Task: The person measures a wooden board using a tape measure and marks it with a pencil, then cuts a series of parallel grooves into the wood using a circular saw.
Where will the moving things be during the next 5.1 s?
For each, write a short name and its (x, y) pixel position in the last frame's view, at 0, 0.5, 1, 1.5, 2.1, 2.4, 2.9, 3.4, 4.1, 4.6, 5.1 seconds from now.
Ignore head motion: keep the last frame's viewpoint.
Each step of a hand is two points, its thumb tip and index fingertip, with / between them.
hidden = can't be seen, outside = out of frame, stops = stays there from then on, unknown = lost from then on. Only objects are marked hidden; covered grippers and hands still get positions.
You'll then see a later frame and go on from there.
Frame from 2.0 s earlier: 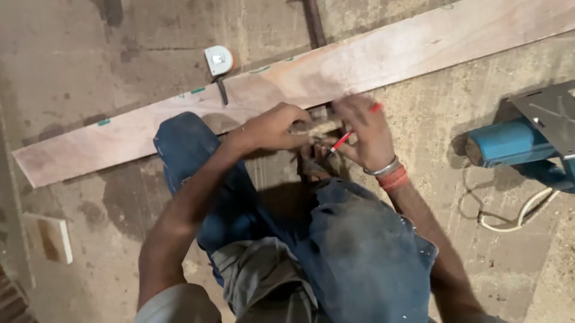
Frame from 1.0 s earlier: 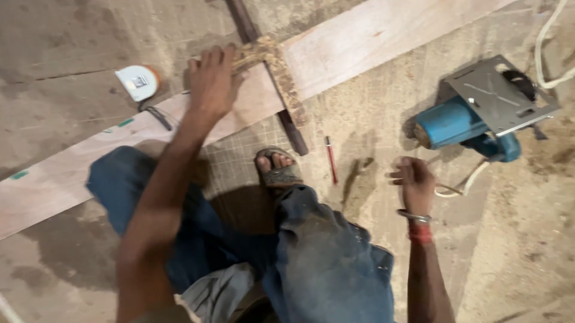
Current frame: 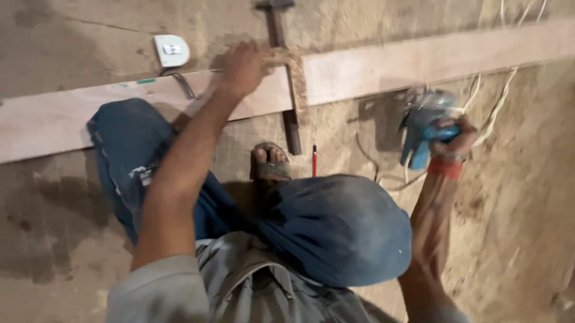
L-shaped try square: (293, 63) (291, 63) (287, 58) (281, 54) (280, 55) (280, 54) (277, 62) (284, 64) outside outside outside
blue circular saw: (429, 126) (366, 117) (350, 111) (351, 99) (351, 80) (347, 67) (344, 22) (403, 160) (397, 186) stops
plywood board with green stickers: (117, 100) (117, 100) (117, 100) (117, 100) (117, 100) (117, 100) (117, 100) (117, 100) (117, 100) (117, 100) (47, 150)
left hand: (270, 71)/(266, 50) (267, 113)/(262, 38) (259, 110)/(259, 38) (254, 109)/(252, 34) (249, 109)/(247, 35) (249, 111)/(246, 37) (251, 112)/(247, 37) (262, 106)/(249, 42) outside (26, 274)/outside (97, 172)/(55, 106)
right hand: (468, 120)/(458, 125) (372, 132)/(375, 129) (342, 131)/(347, 131) (332, 124)/(338, 121) (323, 105)/(331, 96) (320, 89)/(329, 80) (328, 25)/(342, 26) (411, 190)/(403, 185) (393, 243)/(385, 234) (251, 156)/(262, 149) (257, 174)/(280, 155)

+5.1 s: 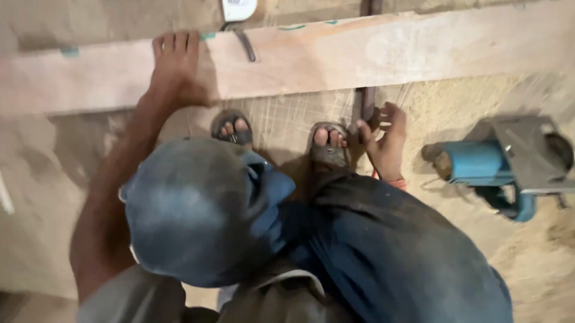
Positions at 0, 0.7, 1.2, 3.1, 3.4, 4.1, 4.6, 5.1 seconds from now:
L-shaped try square: (103, 190) (112, 143) stops
white tape measure: (238, 7) (238, 7) (238, 7) (238, 7) (238, 7) (238, 7) (203, 31) (119, 92)
wooden-handled hammer: (367, 100) (370, 53) (387, 70) outside outside outside (389, 76) (374, 164)
plywood board with green stickers: (189, 70) (182, 59) (194, 71) hidden hidden outside stops
plain plywood board: (485, 40) (485, 40) (485, 40) (485, 40) (485, 40) outside outside outside
left hand: (213, 102)/(193, 32) (195, 66)/(206, 41) (207, 100)/(202, 30) unknown
right hand: (361, 119)/(388, 101) (352, 115)/(370, 107) (364, 128)/(374, 127) unknown

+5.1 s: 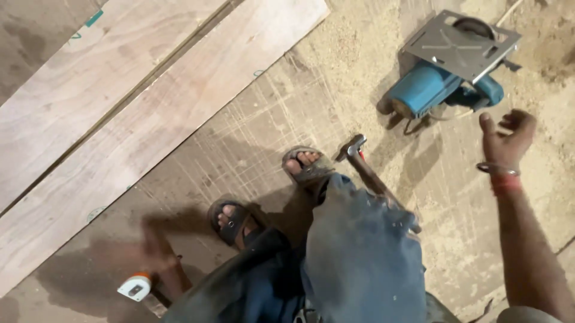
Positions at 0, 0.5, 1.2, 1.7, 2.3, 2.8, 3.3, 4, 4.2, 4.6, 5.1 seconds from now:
blue circular saw: (449, 70) (443, 81) (339, 78) (341, 90) (331, 108) (337, 117) (343, 122) (350, 114) (353, 112) (348, 116) (348, 116)
plain plywood board: (153, 135) (142, 161) (124, 183) (169, 169) (209, 151) (227, 152) (231, 145) (237, 137) (234, 138) (228, 141) (223, 147)
left hand: (196, 154)/(146, 139) (220, 143)/(176, 91) (242, 150)/(206, 93) (260, 141)/(244, 85) (293, 134)/(279, 83) (302, 146)/(291, 94) (319, 146)/(302, 92) (323, 102)/(328, 82) (322, 104)/(326, 80) (323, 109)/(326, 81) (323, 98)/(327, 81)
right hand: (485, 122)/(502, 117) (458, 108)/(463, 105) (362, 108)/(373, 101) (355, 124)/(359, 119) (336, 137)/(342, 139) (336, 148)/(348, 154) (338, 148)/(346, 152) (335, 147)/(348, 146) (357, 136)/(357, 124) (364, 125)/(371, 123) (364, 137)/(368, 135)

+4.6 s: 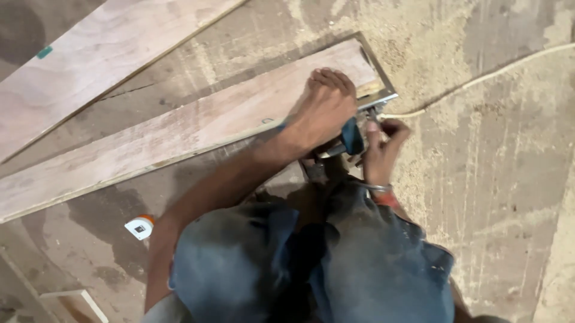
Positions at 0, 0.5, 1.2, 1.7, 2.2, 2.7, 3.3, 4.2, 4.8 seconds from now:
blue circular saw: (361, 108) (361, 108) (347, 103) (337, 98) (338, 90) (338, 87) (349, 93) (354, 101) (353, 101)
plain plywood board: (193, 127) (193, 131) (196, 123) (229, 108) (245, 99) (267, 89) (250, 90) (196, 130) (294, 87)
left hand: (326, 99)/(335, 66) (330, 85)/(338, 66) (312, 103)/(327, 70) (309, 99)/(323, 63) (315, 94)/(329, 58) (316, 93)/(335, 56) (314, 97)/(334, 59) (324, 103)/(338, 68) (326, 106)/(346, 66)
right hand: (375, 124)/(386, 121) (373, 136)/(380, 134) (321, 142)/(332, 134) (315, 140)/(328, 133) (323, 140)/(332, 128) (325, 139)/(335, 131) (325, 136)/(338, 133) (369, 126)/(364, 125) (365, 135)/(370, 132)

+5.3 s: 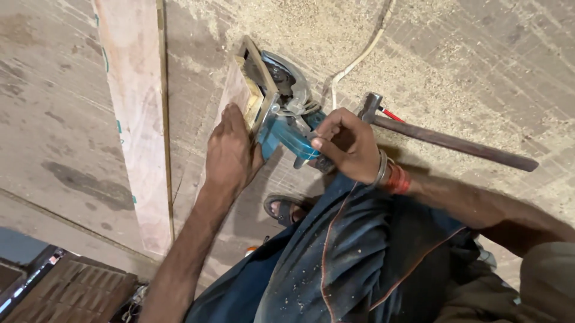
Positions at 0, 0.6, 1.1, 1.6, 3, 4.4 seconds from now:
blue circular saw: (280, 106) (273, 109) (283, 123) (261, 121) hidden (317, 57)
white tape measure: (251, 251) (251, 251) (251, 251) (251, 251) (251, 251) (199, 246)
plain plywood board: (220, 135) (199, 172) (194, 191) (192, 220) (211, 196) (208, 194)
left hand: (251, 143)/(229, 104) (249, 147)/(228, 108) (261, 139)/(246, 116) (257, 152)/(239, 122) (257, 157)/(204, 168) (227, 218)/(223, 215)
right hand: (314, 141)/(320, 132) (284, 146)/(287, 97) (290, 140)/(304, 109) (300, 144)/(310, 120) unknown

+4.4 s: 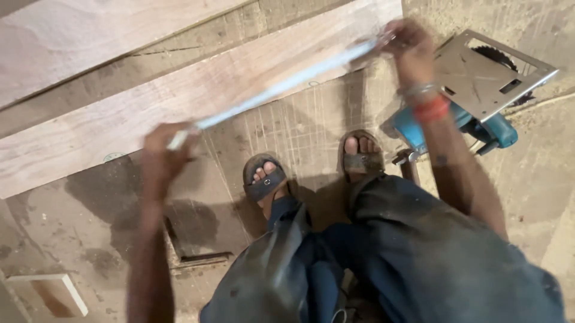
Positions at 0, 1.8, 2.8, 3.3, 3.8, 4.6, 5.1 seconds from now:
red pencil: hidden hidden hidden (388, 131) (290, 62) (325, 101) (380, 134)
white tape measure: (180, 140) (127, 123) (138, 136) (160, 111) (160, 114) (181, 117) (193, 81)
left hand: (199, 136)/(196, 129) (135, 124)/(131, 116) (150, 131)/(140, 128) (176, 102)/(167, 100) (175, 106)/(166, 100) (199, 108)/(183, 98) (209, 78)/(176, 45)

